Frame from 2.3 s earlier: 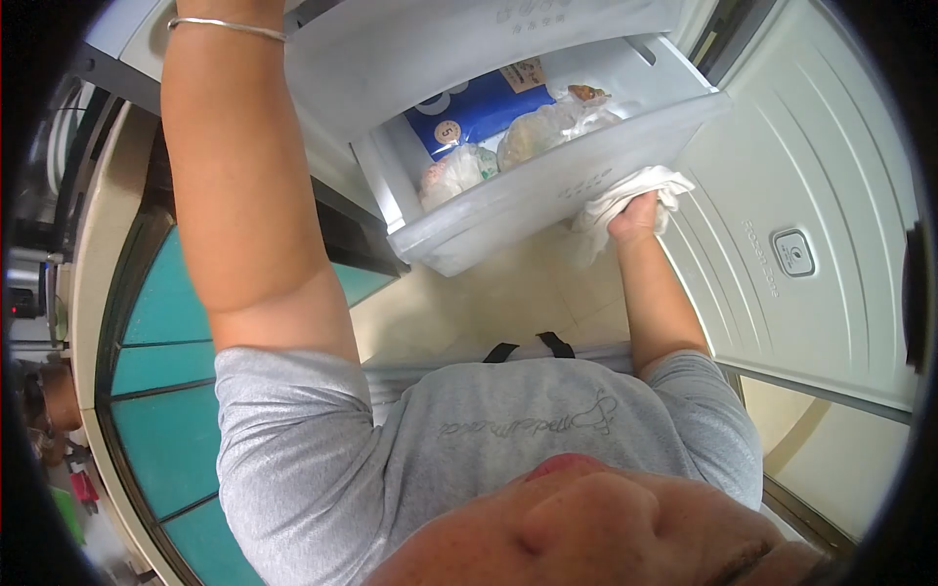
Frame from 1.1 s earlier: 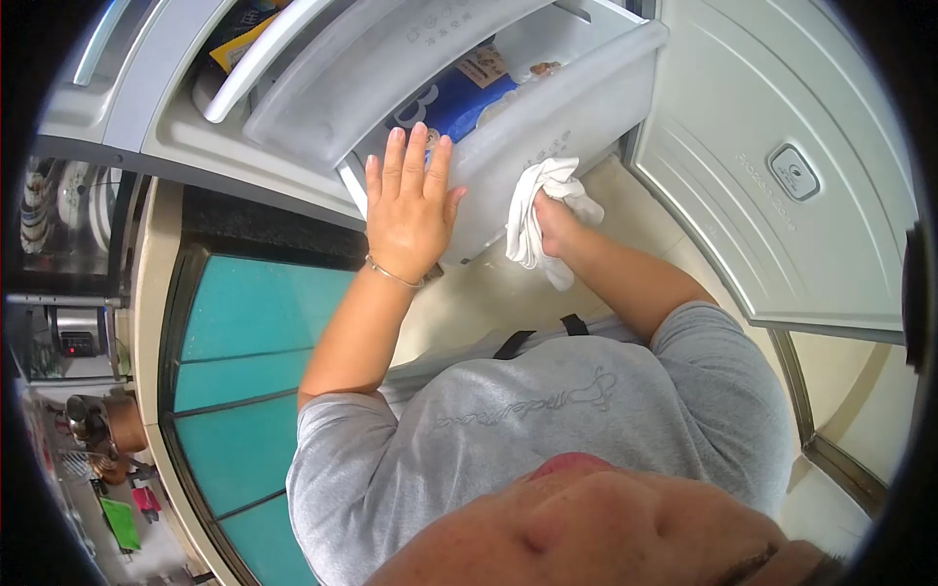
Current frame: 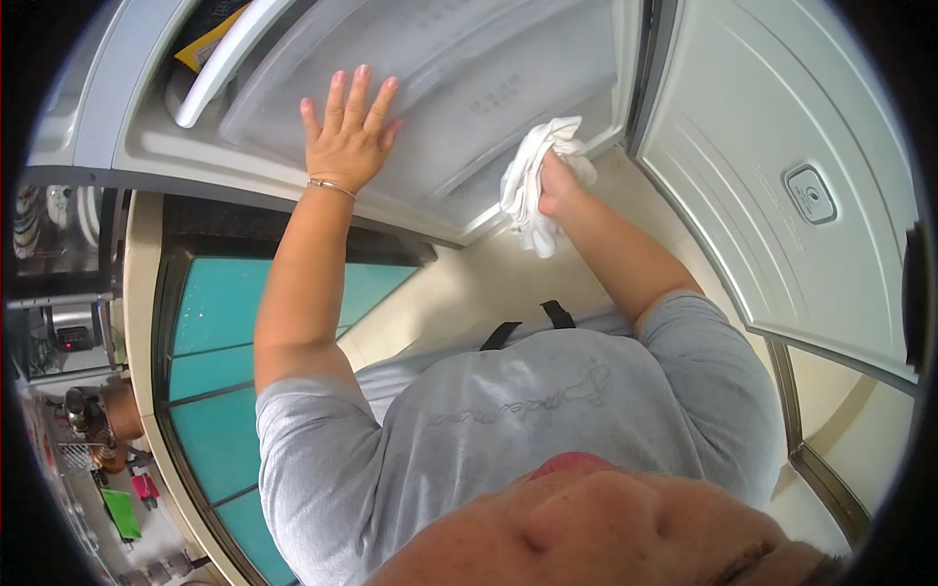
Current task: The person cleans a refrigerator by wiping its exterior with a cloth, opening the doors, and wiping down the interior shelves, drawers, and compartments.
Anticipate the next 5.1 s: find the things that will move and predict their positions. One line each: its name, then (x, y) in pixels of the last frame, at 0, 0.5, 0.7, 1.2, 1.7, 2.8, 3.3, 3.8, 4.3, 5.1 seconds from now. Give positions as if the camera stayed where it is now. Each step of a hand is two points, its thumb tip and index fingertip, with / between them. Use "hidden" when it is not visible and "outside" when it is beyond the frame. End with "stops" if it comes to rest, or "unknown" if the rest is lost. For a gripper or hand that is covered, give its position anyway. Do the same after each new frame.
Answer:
white cloth: (536, 173) (554, 164) (566, 109) (556, 100) (590, 73) (522, 145) (526, 131) (500, 172) (564, 73) (594, 69)
left hand: (394, 121)/(396, 80) (384, 128)/(384, 83) (380, 127)/(382, 83) (375, 130)/(376, 84) (368, 126)/(378, 84) (389, 127)/(396, 84) stops
right hand: (541, 136)/(519, 145) (556, 139)/(537, 143) (571, 78)/(555, 75) (522, 90)/(533, 79) (579, 39)/(588, 38) (485, 163)/(484, 145) (496, 128)/(499, 114) (453, 197)/(438, 180) (530, 54)/(546, 34) (574, 44)/(589, 35)

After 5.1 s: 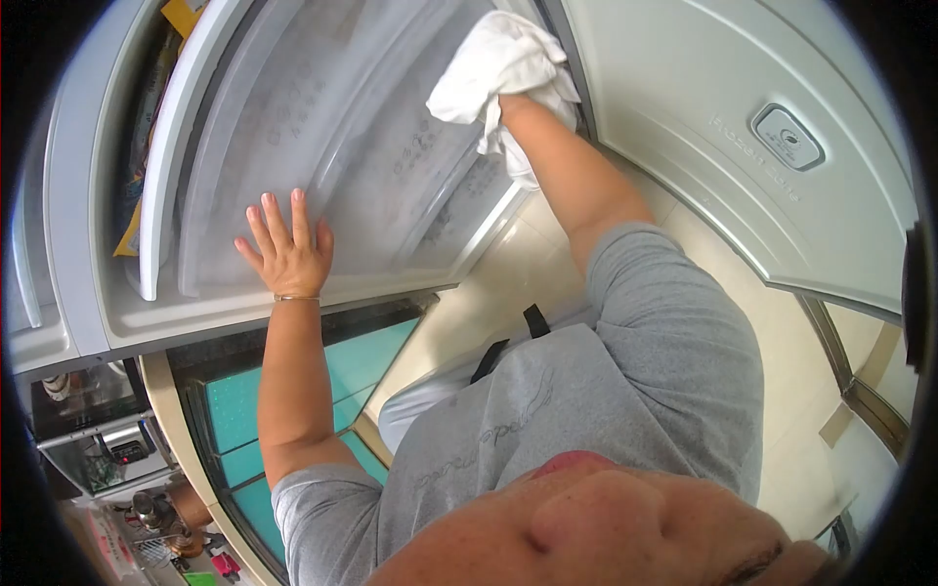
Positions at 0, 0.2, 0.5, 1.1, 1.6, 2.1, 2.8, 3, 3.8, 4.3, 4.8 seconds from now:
white cloth: (506, 73) (528, 104) (523, 70) (510, 53) (466, 30) (465, 0) (535, 66) (555, 111) (568, 150) (524, 204) (536, 201)
right hand: (473, 57)/(488, 37) (504, 84)/(518, 69) (503, 51)/(518, 38) (483, 50)/(494, 37) outside outside (498, 42)/(509, 39) (531, 93)/(540, 97) (559, 120)/(552, 124) (507, 206)/(514, 202) (524, 169)/(523, 174)

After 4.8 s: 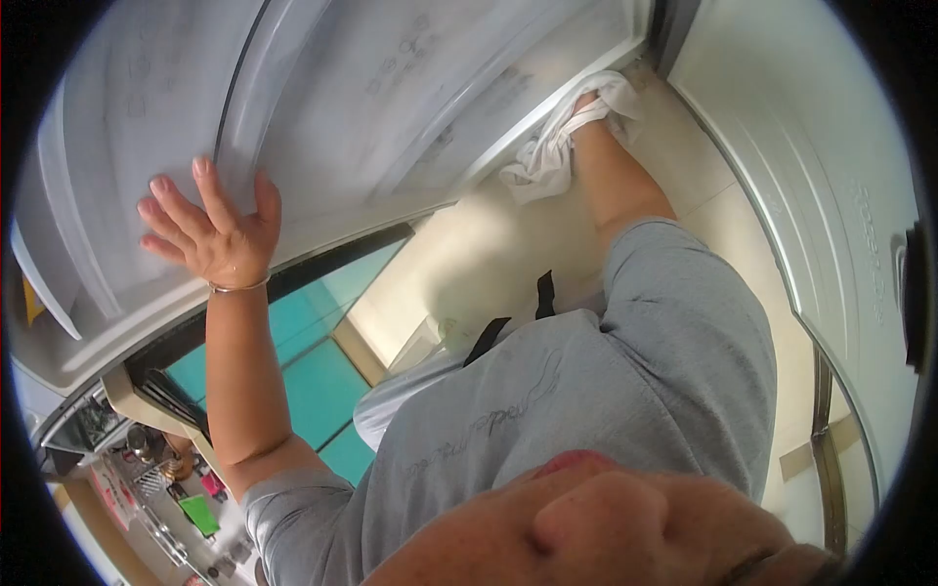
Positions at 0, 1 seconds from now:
white cloth: (569, 129) (468, 171)
right hand: (561, 87)/(559, 92) (453, 189)/(460, 188)

